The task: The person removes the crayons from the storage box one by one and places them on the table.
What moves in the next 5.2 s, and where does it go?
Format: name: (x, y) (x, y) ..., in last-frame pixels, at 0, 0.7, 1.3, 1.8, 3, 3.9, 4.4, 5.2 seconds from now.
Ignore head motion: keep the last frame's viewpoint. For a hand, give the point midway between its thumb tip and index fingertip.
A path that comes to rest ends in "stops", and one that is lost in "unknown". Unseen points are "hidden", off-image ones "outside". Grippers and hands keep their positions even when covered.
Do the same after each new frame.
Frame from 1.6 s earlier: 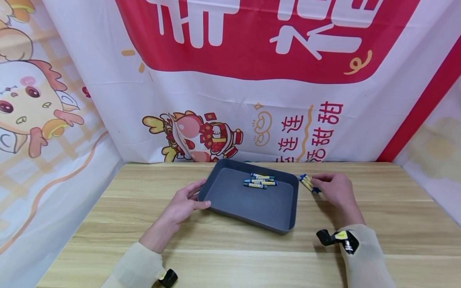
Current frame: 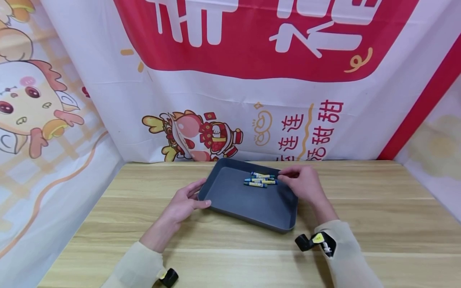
dark-tipped crayon with yellow wrapper: (255, 185) (255, 185) (255, 185) (254, 184) (255, 186) (255, 185) (257, 181) (277, 170)
right hand: (275, 174) (262, 178) (256, 180) (255, 185) (254, 186) (254, 185) (257, 182) (277, 170)

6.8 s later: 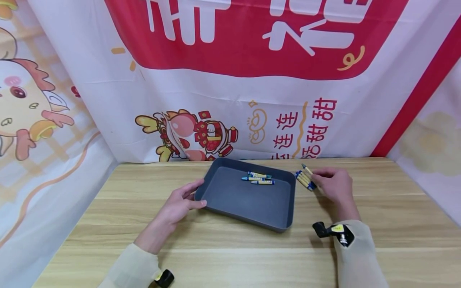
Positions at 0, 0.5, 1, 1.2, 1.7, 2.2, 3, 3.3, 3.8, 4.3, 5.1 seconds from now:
right hand: (308, 172) (309, 174) (310, 175) (310, 176) (310, 177) (310, 178) (307, 169) (298, 162) (276, 159) (269, 161) (264, 163)

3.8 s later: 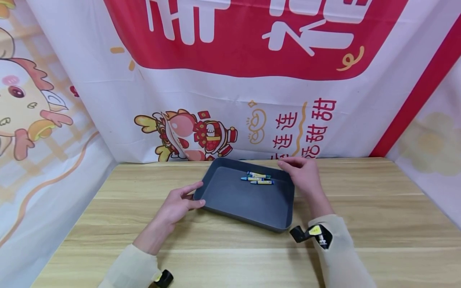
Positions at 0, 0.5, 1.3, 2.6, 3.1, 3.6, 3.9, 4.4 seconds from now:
right hand: (275, 159) (268, 161) (263, 163) (256, 178) (255, 181) stops

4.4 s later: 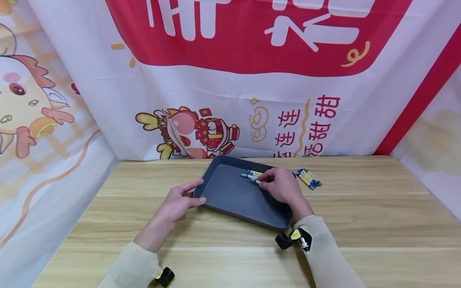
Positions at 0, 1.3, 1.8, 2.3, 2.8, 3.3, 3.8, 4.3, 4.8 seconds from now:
gray-blue crayon with yellow wrapper: (259, 182) (276, 164) (287, 160) (301, 160) (311, 161) (318, 169) (320, 172) (318, 174) (317, 175)
right hand: (256, 181) (273, 163) (284, 160) (297, 158) (308, 160) (314, 167) (316, 170) stops

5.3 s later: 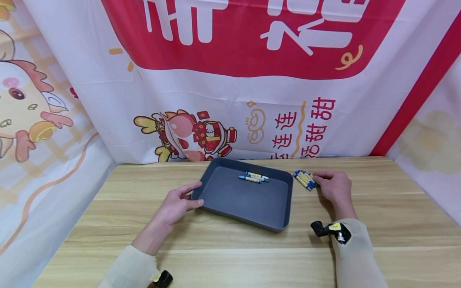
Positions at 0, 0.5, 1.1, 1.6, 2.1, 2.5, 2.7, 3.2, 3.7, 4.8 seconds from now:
right hand: (310, 173) (310, 173) (307, 166) (294, 162) (281, 161) (274, 161) (269, 162) (257, 162) (249, 170) (247, 179)

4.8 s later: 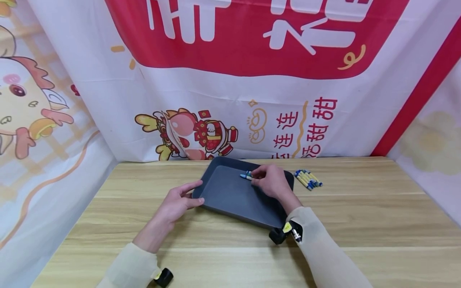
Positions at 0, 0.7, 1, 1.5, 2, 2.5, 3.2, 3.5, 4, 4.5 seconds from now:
bright blue crayon with yellow wrapper: (249, 178) (249, 181) (249, 181) (250, 177) (251, 176) (256, 173) (277, 166) (285, 164) (295, 164) (303, 163)
right hand: (248, 178) (247, 182) (247, 180) (248, 177) (250, 177) (255, 174) (276, 166) (284, 164) (293, 163) (301, 163)

